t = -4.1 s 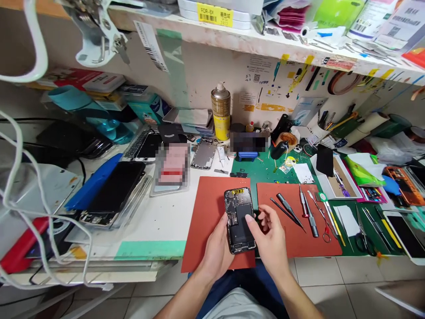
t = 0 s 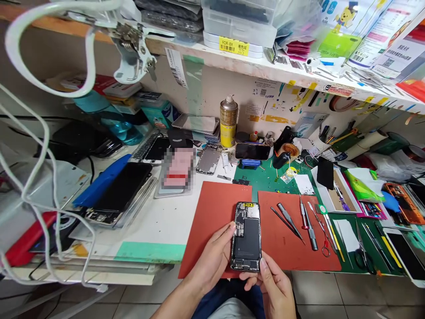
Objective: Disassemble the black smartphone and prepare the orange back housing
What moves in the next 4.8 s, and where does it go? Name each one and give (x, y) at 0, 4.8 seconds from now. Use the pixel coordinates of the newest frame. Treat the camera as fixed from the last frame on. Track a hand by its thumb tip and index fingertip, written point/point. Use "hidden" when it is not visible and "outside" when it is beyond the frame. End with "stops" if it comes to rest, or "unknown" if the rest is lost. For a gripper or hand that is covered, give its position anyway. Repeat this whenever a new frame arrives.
left hand: (239, 224)/(247, 224) (244, 220)/(241, 204)
right hand: (262, 262)/(252, 250) (368, 297)/(323, 248)

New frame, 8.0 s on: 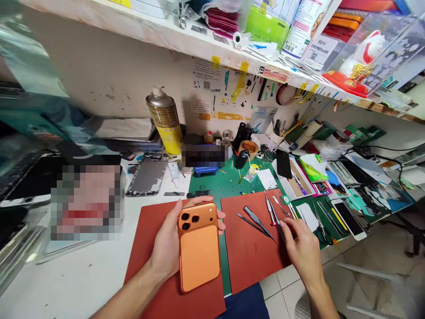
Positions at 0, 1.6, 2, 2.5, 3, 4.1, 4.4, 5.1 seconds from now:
silver metal tweezers: (270, 209) (282, 233) (276, 213) (256, 229) (254, 235) (251, 234) (252, 236) (252, 228)
left hand: (187, 199)/(211, 203) (186, 199)/(209, 212) (187, 200)/(210, 216) (192, 203)/(218, 218) (192, 203)/(215, 216) stops
right hand: (282, 222)/(279, 222) (281, 236)/(285, 226) (268, 211)/(267, 211) (241, 223)/(245, 222) (234, 226)/(241, 224) (231, 226)/(236, 223) (228, 228)/(235, 223) (230, 223)/(236, 219)

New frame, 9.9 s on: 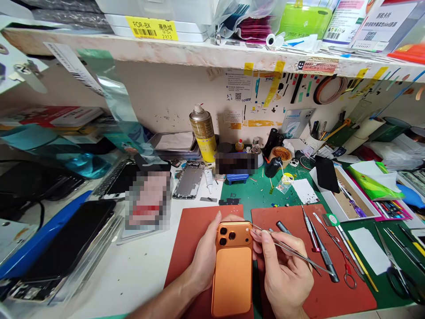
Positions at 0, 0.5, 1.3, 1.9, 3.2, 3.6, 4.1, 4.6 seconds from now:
silver metal tweezers: (292, 251) (292, 248) (292, 251) (292, 252) (304, 277) (317, 246) (277, 234) (288, 235)
right hand: (262, 238)/(268, 236) (263, 238)/(267, 237) (261, 239)/(268, 237) (261, 239)/(267, 237) (278, 258)/(285, 249) (319, 240)/(294, 240) (251, 230)/(250, 224) (265, 224)/(256, 224)

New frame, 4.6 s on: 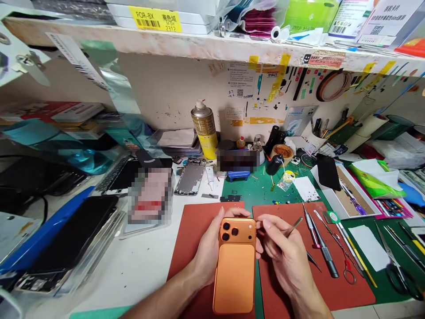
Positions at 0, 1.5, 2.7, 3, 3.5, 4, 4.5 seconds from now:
orange phone back housing: (235, 265) (236, 268) (235, 268) (235, 267) (239, 258) (235, 243) (239, 247)
silver metal tweezers: (290, 231) (281, 227) (280, 226) (280, 226) (291, 228) (310, 258) (305, 261)
left hand: (227, 206)/(250, 219) (229, 208)/(250, 219) (229, 208)/(249, 218) (229, 208)/(249, 218) (231, 217)/(257, 216) (257, 265)/(257, 225) (255, 260)/(263, 235)
right hand: (267, 220)/(257, 220) (256, 233)/(255, 214) (257, 232)/(256, 215) (257, 233)/(256, 215) (264, 227)/(265, 209) (279, 240)/(267, 231) (270, 245)/(269, 239)

